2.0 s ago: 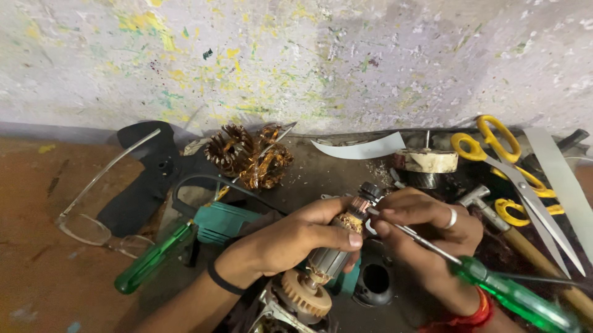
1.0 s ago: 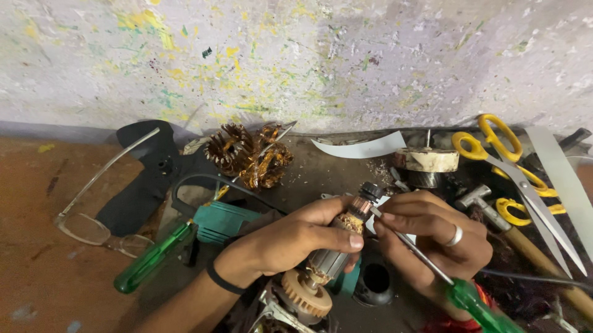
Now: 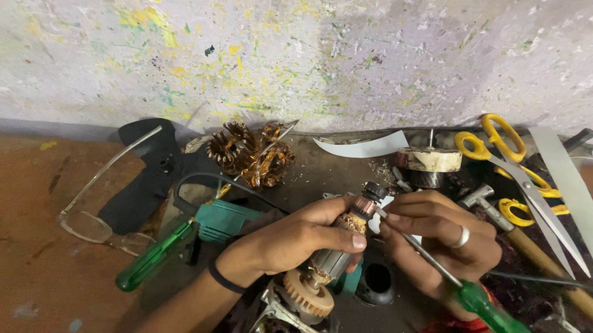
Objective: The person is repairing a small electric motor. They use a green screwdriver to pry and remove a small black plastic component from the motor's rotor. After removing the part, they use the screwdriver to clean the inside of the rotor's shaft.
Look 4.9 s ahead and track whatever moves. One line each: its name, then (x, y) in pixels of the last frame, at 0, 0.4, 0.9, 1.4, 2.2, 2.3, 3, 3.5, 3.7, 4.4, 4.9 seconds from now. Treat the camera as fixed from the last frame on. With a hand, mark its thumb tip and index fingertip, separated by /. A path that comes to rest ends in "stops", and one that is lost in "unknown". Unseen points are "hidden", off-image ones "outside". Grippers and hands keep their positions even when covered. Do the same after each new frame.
green-handled screwdriver: (468, 294) (465, 291) (458, 306) (460, 300) (470, 286) (470, 282) (475, 262) (472, 257) (470, 256) (469, 257) (472, 262)
left hand: (362, 239)/(379, 224) (363, 243)/(378, 227) (373, 267)/(382, 228) (372, 264)/(375, 240) (369, 266)/(373, 241) (368, 264)/(372, 240) (367, 262)/(369, 244) (365, 260)/(367, 242) (365, 260)/(366, 242) (364, 260)/(361, 246) (368, 260)/(360, 249)
right hand: (385, 231)/(397, 218) (385, 231)/(396, 218) (391, 230)/(397, 219) (384, 228)/(396, 217) (382, 234)/(394, 229) (380, 235)/(391, 228) (386, 223)/(391, 220) stops

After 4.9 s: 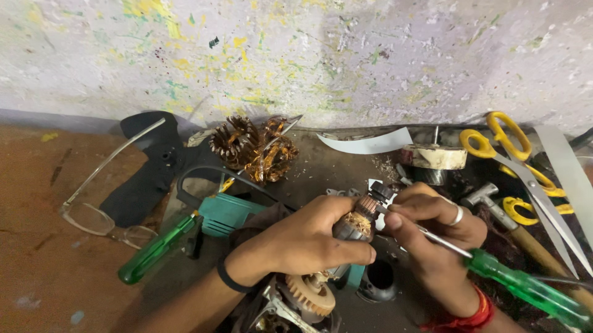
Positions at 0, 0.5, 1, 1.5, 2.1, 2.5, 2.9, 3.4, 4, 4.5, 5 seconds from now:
green-handled screwdriver: (479, 262) (482, 265) (480, 269) (462, 299) (468, 301) (468, 302) (474, 302) (474, 305) (475, 305) (471, 299) (469, 299)
left hand: (373, 257)/(364, 246) (372, 257)/(373, 241) (368, 240)/(382, 228) (373, 248)/(377, 224) (372, 248)/(380, 223) (369, 247)/(381, 225) (370, 250)/(374, 233) (376, 259)/(379, 225) (373, 258)/(379, 226) (367, 246)/(375, 233) (366, 247)/(375, 232)
right hand: (390, 217)/(395, 216) (388, 218)/(398, 220) (394, 217)/(398, 214) (385, 222)/(399, 217) (389, 223)/(400, 221) (384, 229)/(396, 227) (392, 227)/(404, 224) (394, 225)/(404, 223) (388, 229)/(402, 231) (387, 224)/(398, 224) (389, 226)/(398, 221)

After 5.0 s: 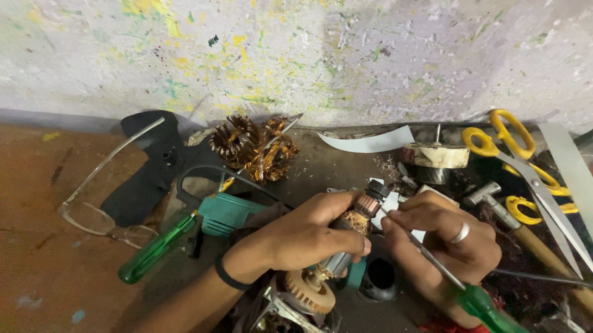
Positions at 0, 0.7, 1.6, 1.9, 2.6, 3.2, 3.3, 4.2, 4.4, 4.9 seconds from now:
motor rotor with beige fan: (335, 253) (334, 251) (336, 253) (328, 267) (351, 275) (351, 276) (352, 276) (343, 269) (344, 273) (334, 269)
green-handled screwdriver: (472, 298) (476, 305) (479, 294) (560, 282) outside (588, 301) (585, 297) (531, 165) (483, 168) (433, 181)
small black plastic cap: (377, 190) (375, 185) (378, 189) (373, 202) (398, 231) (401, 229) (402, 229) (375, 212) (383, 215) (368, 208)
left hand: (366, 246)/(377, 230) (359, 233)/(366, 233) (363, 238)/(370, 235) (364, 258)/(359, 262) (386, 297)/(378, 282) (385, 287)/(376, 282) (387, 289)/(372, 285) (372, 249)/(367, 265) (378, 252)/(372, 269) (361, 244)/(359, 260)
right hand: (390, 224)/(399, 220) (388, 227)/(401, 221) (386, 226)/(399, 228) (454, 205)/(457, 180) (404, 243)/(392, 211) (414, 235)/(394, 219) (415, 231)/(393, 218) (443, 159)/(442, 157) (421, 172)/(427, 161) (406, 191)/(408, 174)

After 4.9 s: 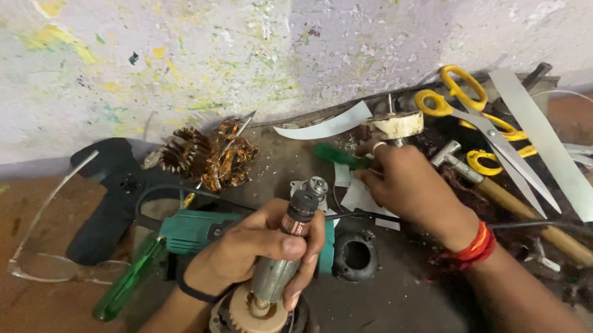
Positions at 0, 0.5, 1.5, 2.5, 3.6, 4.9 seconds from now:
motor rotor with beige fan: (275, 274) (284, 275) (286, 270) (295, 278) (278, 284) (244, 278)
green-handled screwdriver: (359, 165) (330, 176) (330, 176) (330, 176) (330, 176) (358, 177)
small black plastic cap: (303, 204) (319, 211) (327, 202) (339, 217) (358, 209) hidden
left hand: (296, 244)/(305, 258) (317, 249)/(320, 263) (328, 232)/(318, 250) (338, 284)/(323, 274) (314, 293)/(312, 278) (268, 257)/(278, 256)
right hand: (360, 175)/(359, 158) (352, 160)/(355, 158) (306, 170)/(344, 195) (311, 189)/(341, 230) (336, 170)/(364, 228) (349, 147)/(366, 150)

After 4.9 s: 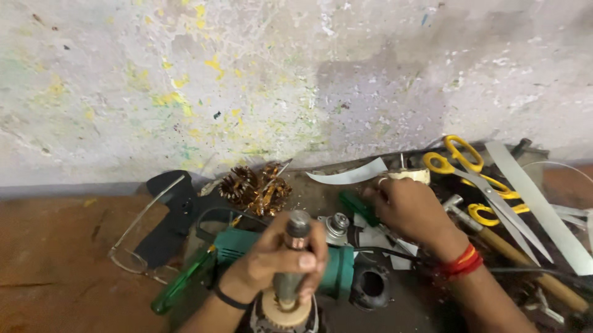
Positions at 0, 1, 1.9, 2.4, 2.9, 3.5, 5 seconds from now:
motor rotor with beige fan: (290, 277) (289, 214) (283, 215) (285, 219) (285, 226) (283, 227) (290, 230)
green-handled screwdriver: (372, 217) (377, 186) (420, 164) (379, 113) (352, 138) (356, 155) (349, 162)
left hand: (309, 263)/(314, 266) (306, 186)/(302, 195) (311, 207)/(304, 204) (310, 215)/(303, 215) (310, 225)/(309, 221) (309, 231)/(317, 198) (312, 241)/(305, 228)
right hand: (366, 195)/(379, 199) (379, 196)/(381, 202) (387, 138)/(374, 110) (375, 140)/(350, 154) (324, 177)/(319, 177) (323, 198)/(320, 193) (315, 210)/(316, 198)

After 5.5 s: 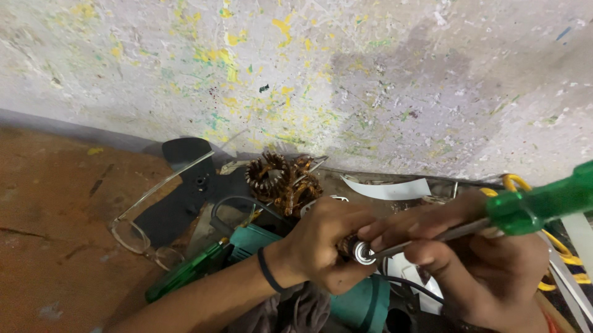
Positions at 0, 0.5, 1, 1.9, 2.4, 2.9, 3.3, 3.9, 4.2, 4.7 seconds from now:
green-handled screwdriver: (511, 213) (506, 212) (511, 210) (506, 211) (503, 213) (501, 205) (503, 197) (507, 199) (545, 154) (510, 161)
left hand: (371, 263)/(371, 239) (373, 264)/(364, 248) (370, 264)/(363, 245) (371, 264)/(368, 246) (364, 265)/(360, 249) (368, 266)/(360, 251) (370, 262)/(361, 250) (373, 252)/(381, 225) (376, 254)/(373, 191) (376, 259)/(379, 224)
right hand: (414, 244)/(419, 230) (414, 251)/(421, 231) (418, 246)/(422, 232) (413, 248)/(420, 231) (408, 250)/(418, 233) (414, 248)/(418, 231) (415, 238)/(421, 226) (413, 236)/(420, 218) (471, 181)/(452, 191) (443, 199)/(435, 190)

